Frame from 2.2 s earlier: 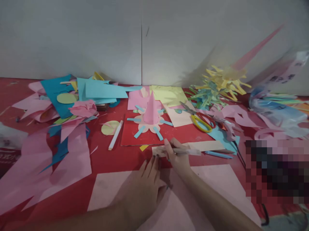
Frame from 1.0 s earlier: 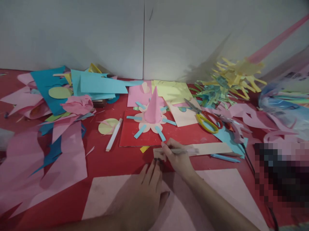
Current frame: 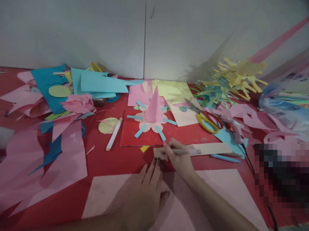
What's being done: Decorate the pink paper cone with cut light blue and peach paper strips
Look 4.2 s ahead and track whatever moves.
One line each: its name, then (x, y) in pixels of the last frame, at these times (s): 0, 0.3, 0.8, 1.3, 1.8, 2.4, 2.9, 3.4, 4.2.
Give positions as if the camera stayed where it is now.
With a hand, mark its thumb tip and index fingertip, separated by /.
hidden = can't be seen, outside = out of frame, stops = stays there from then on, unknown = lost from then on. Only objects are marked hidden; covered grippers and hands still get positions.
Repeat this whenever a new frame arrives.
grey marker pen: (181, 151) (182, 151) (183, 151) (182, 151) (185, 153) (188, 150) stops
right hand: (164, 143)/(171, 154) (165, 143)/(171, 154) (167, 142)/(173, 153) (167, 142)/(173, 154) (166, 143)/(172, 154) (170, 141)/(177, 152) (168, 143)/(176, 154) (171, 142)/(177, 153) (172, 142)/(178, 152)

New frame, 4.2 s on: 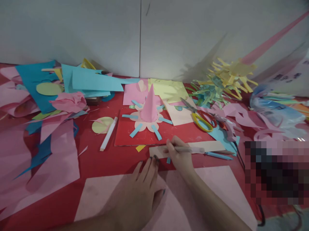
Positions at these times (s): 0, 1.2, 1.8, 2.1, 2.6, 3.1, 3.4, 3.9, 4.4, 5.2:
grey marker pen: (184, 150) (190, 150) (200, 152) (180, 149) (175, 156) (193, 151) (189, 157) (203, 179) (205, 171) (194, 140)
long peach paper strip: (188, 148) (191, 148) (186, 149) (187, 149) (186, 149) (184, 150) (186, 151) (191, 155) (188, 153) (173, 126)
left hand: (162, 188)/(158, 167) (162, 189)/(159, 169) (163, 189)/(159, 165) (162, 190)/(157, 167) (161, 188)/(156, 167) (162, 189)/(158, 167) (162, 189)/(157, 167) (163, 191)/(161, 168) (166, 194)/(178, 176) (160, 179)/(168, 160)
right hand: (167, 141)/(173, 151) (173, 139)/(179, 152) (181, 137)/(183, 149) (168, 139)/(166, 151) (158, 148)/(164, 156) (181, 137)/(178, 134) (182, 142)/(181, 139) (196, 165)/(187, 157) (208, 156)/(197, 150) (193, 124)/(189, 120)

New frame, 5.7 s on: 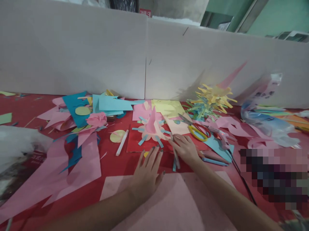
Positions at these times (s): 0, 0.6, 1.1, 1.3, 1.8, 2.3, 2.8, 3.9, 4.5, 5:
grey marker pen: (175, 153) (188, 145) (251, 128) (190, 135) (167, 140) (164, 144) (165, 144) (169, 141) stops
long peach paper strip: (165, 137) (170, 138) (172, 138) (169, 138) (172, 139) stops
left hand: (162, 171)/(162, 153) (160, 167)/(156, 151) (160, 168)/(156, 152) (160, 168)/(156, 152) (158, 170)/(151, 156) stops
right hand: (174, 144)/(168, 141) (187, 139)/(181, 136) (227, 115)/(216, 115) (175, 126)/(170, 131) (153, 136)/(157, 143) (151, 140)/(158, 146) (152, 141)/(158, 146) (156, 138)/(162, 145) (157, 139)/(163, 144) (159, 137)/(165, 144)

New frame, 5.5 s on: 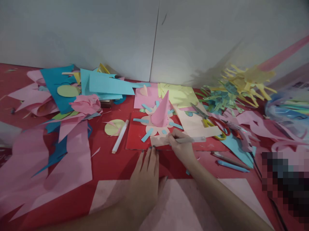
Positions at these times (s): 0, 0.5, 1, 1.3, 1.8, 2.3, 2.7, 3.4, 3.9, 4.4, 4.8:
grey marker pen: (185, 140) (192, 134) (198, 139) (188, 137) (186, 137) (188, 137) (187, 138) (190, 138) (191, 138) (191, 137) (186, 142)
long peach paper strip: (186, 135) (186, 135) (182, 140) stops
left hand: (165, 174)/(158, 154) (166, 173)/(162, 152) (169, 176)/(162, 152) (168, 177)/(165, 155) stops
right hand: (170, 135)/(178, 142) (174, 130)/(180, 139) (179, 126)/(183, 138) (170, 129)/(176, 139) (169, 132)/(175, 140) (170, 131)/(176, 140) (171, 132)/(177, 140) (174, 133)/(178, 140) (176, 132)/(180, 139) (176, 133)/(182, 140) (170, 135)/(178, 143)

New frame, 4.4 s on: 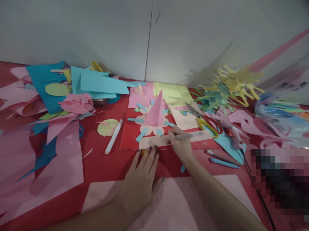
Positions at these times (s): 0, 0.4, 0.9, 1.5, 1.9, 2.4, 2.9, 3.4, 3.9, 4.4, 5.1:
grey marker pen: (185, 136) (180, 140) (181, 140) (183, 138) (190, 139) (187, 141) (188, 140) (189, 139) (201, 139) (195, 137) (189, 139)
long peach paper strip: (175, 139) (175, 139) (175, 140) (175, 139) (175, 140) (175, 139) (175, 140) (176, 139) (173, 141) (171, 141) (167, 141)
right hand: (170, 132)/(176, 139) (164, 134)/(172, 143) (166, 136)/(175, 143) (166, 135)/(175, 142) (171, 132)/(176, 141) (170, 135)/(176, 144) (172, 134)/(177, 143) (172, 136)/(177, 144) (184, 129)/(188, 139) (178, 128)/(182, 138) (170, 131)/(176, 140)

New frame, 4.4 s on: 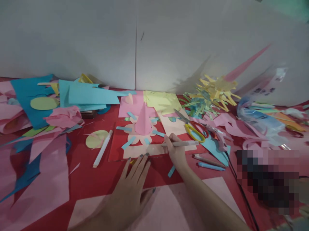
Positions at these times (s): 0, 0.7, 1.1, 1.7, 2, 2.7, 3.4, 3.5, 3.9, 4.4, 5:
grey marker pen: (181, 144) (175, 147) (174, 147) (174, 146) (175, 145) (176, 146) (177, 144) (177, 144) (178, 144) (180, 144) (182, 144)
right hand: (166, 136)/(170, 146) (158, 139)/(164, 147) (158, 141)/(165, 149) (160, 140)/(166, 148) (160, 140)/(166, 148) (162, 139)/(168, 148) (164, 139)/(169, 147) (164, 139)/(170, 147) (165, 140)/(170, 147) (166, 140)/(171, 147) (168, 139)/(172, 148)

